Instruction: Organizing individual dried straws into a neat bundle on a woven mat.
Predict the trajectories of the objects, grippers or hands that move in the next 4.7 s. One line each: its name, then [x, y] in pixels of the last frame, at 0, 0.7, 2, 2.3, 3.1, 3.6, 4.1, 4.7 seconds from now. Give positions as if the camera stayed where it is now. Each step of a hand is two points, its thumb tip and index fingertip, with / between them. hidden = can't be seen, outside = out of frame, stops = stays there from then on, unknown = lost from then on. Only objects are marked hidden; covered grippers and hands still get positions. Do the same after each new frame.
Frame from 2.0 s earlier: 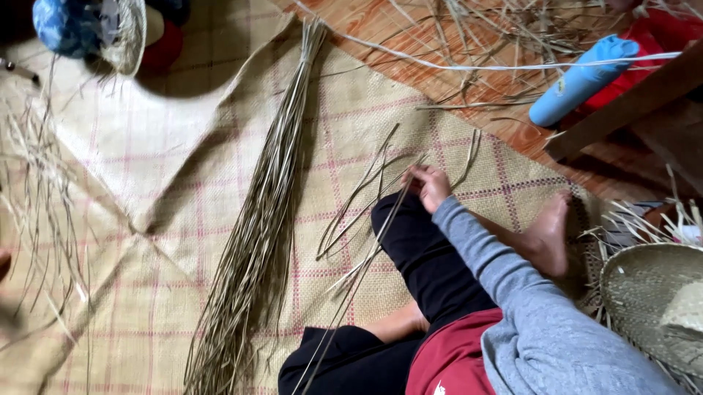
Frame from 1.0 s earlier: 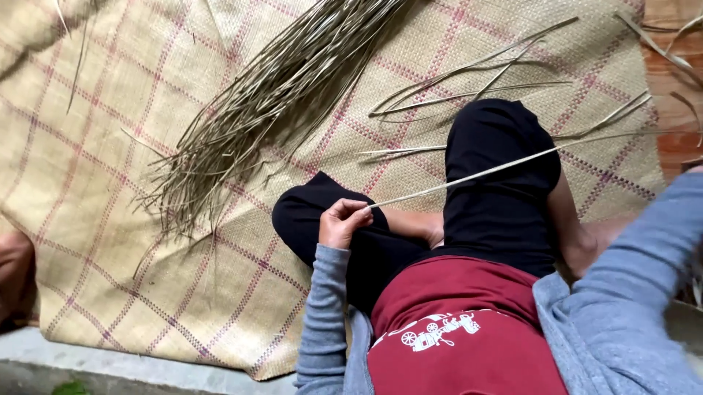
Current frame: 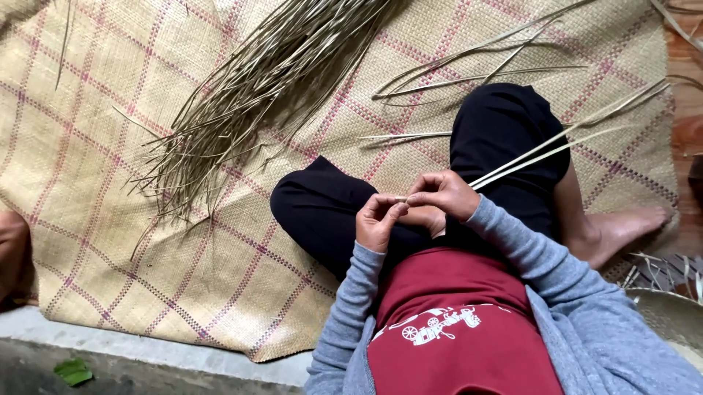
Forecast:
long dried straw strip: [522, 161] [509, 152] [531, 190] [525, 164] [441, 196] [479, 202] [478, 209] [484, 215]
left hand: [402, 206]/[397, 199] [410, 214]/[407, 214] [435, 224]/[434, 222] [419, 222]/[412, 224] [234, 267]/[229, 269] [434, 220]/[430, 222] [449, 222]/[444, 221] [436, 237]/[433, 238]
right hand: [409, 201]/[408, 197] [413, 213]/[416, 208] [439, 218]/[444, 215] [457, 212]/[461, 214] [504, 180]/[508, 181] [452, 212]/[448, 211] [454, 215]/[457, 214] [497, 179]/[501, 181]

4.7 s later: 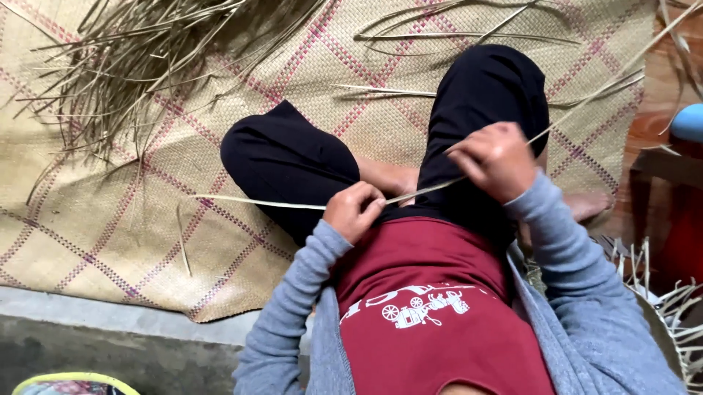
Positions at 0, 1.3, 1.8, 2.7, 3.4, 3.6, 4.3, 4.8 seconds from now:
long dried straw strip: [434, 188] [415, 202] [425, 178] [427, 171] [421, 160] [420, 164] [406, 166] [407, 161]
left hand: [383, 204]/[379, 205] [398, 203]/[393, 206] [392, 195]/[390, 199] [401, 193]/[395, 198] [396, 206]/[391, 211] [385, 209]/[384, 214] [388, 194]/[385, 200] [381, 195]/[377, 200]
right hand: [454, 153]/[457, 155] [417, 193]/[422, 195] [438, 185]/[438, 184] [405, 188]/[406, 192] [414, 170]/[411, 168] [419, 160]/[408, 165] [391, 187]/[392, 188] [418, 152]/[403, 158]

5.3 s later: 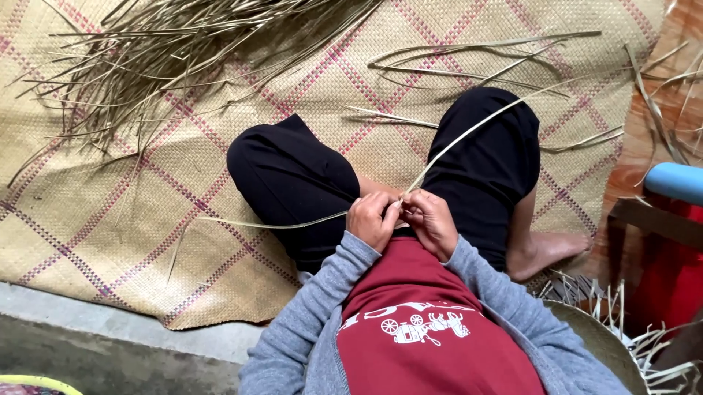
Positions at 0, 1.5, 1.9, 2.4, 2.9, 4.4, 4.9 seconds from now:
long dried straw strip: [417, 181] [444, 194] [441, 195] [441, 200] [439, 201] [438, 201] [438, 207]
left hand: [399, 204]/[394, 208] [375, 197]/[374, 191] [377, 196]/[376, 194] [379, 196]/[377, 193] [368, 190]/[367, 190] [356, 209]/[352, 195] [369, 206]/[364, 204]
right hand: [405, 199]/[408, 203] [393, 199]/[393, 202] [391, 202]/[391, 205] [392, 200]/[389, 203] [390, 209]/[390, 212] stops

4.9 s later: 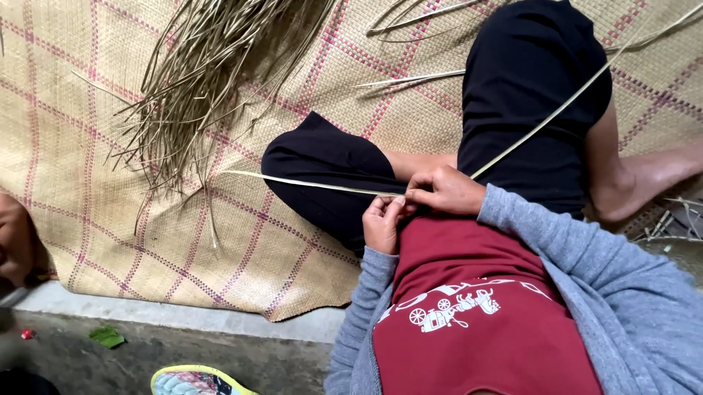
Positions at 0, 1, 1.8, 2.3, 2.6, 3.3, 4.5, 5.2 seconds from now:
long dried straw strip: [472, 177] [481, 176] [471, 181] [404, 202] [403, 203] [404, 191] [441, 189] [421, 151]
left hand: [401, 199]/[399, 198] [397, 202]/[398, 201] [395, 200]/[395, 197] [332, 193]/[330, 191] [289, 199]/[290, 200] [246, 232]/[225, 241] [404, 196]/[402, 195] [385, 179]/[383, 174]
right hand: [411, 196]/[415, 201] [418, 196]/[425, 194] [400, 197]/[406, 200] [412, 204]/[417, 203] [412, 205]/[417, 204] [419, 195]/[428, 193] [496, 182]/[495, 178] [400, 164]/[393, 165]

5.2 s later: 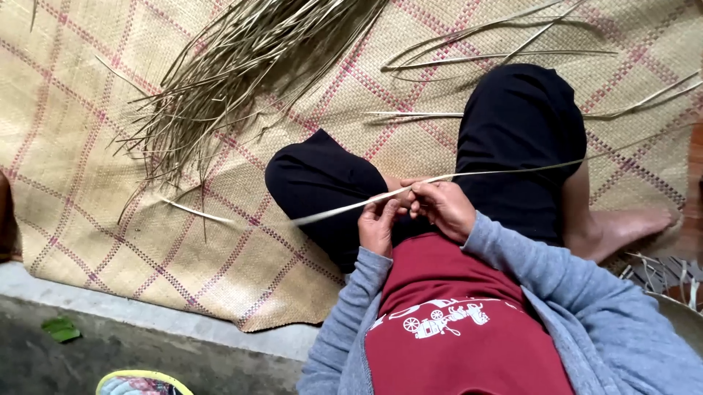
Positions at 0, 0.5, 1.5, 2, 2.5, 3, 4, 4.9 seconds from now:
long dried straw strip: [434, 180] [430, 191] [441, 146] [443, 143] [443, 144] [512, 171] [516, 182] [435, 150]
left hand: [396, 200]/[393, 195] [388, 209]/[398, 217] unknown
right hand: [414, 187]/[407, 187] [408, 195]/[398, 208] [586, 79]/[576, 78] [632, 70]/[620, 68] [631, 69]/[621, 68] outside [404, 196]/[404, 197] [525, 135]/[525, 141]

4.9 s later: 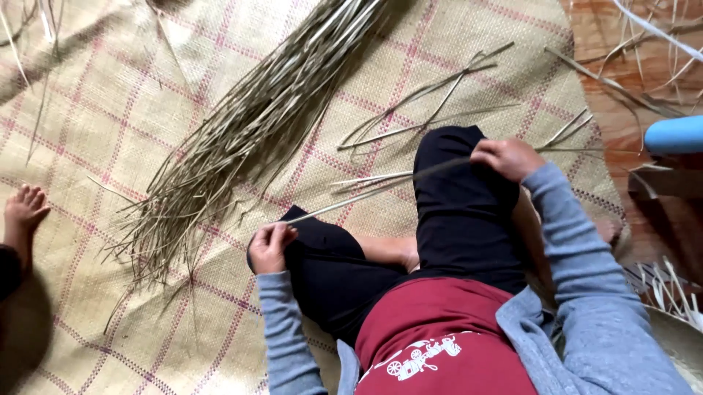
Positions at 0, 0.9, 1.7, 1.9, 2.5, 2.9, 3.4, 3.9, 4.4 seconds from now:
long dried straw strip: [401, 181] [401, 126] [401, 135] [394, 137] hidden hidden hidden hidden hidden
small bunch of dried straws: [390, 176] [390, 176] [390, 176] [385, 142] [390, 123] [388, 125] [411, 114] [411, 126] [401, 120]
left hand: [281, 224]/[282, 226] [303, 168]/[301, 169] [327, 161]/[324, 164] [328, 159]/[325, 160] [319, 150]/[318, 148] [314, 149]/[317, 147] [317, 157]/[317, 159] stops
right hand: [474, 156]/[477, 161] [456, 102]/[463, 103] [459, 122]/[459, 107] [463, 115]/[462, 104] [338, 141]/[337, 131] [328, 152]/[331, 153] [358, 147]/[363, 146] [340, 167]/[339, 167] [415, 121]/[417, 124]

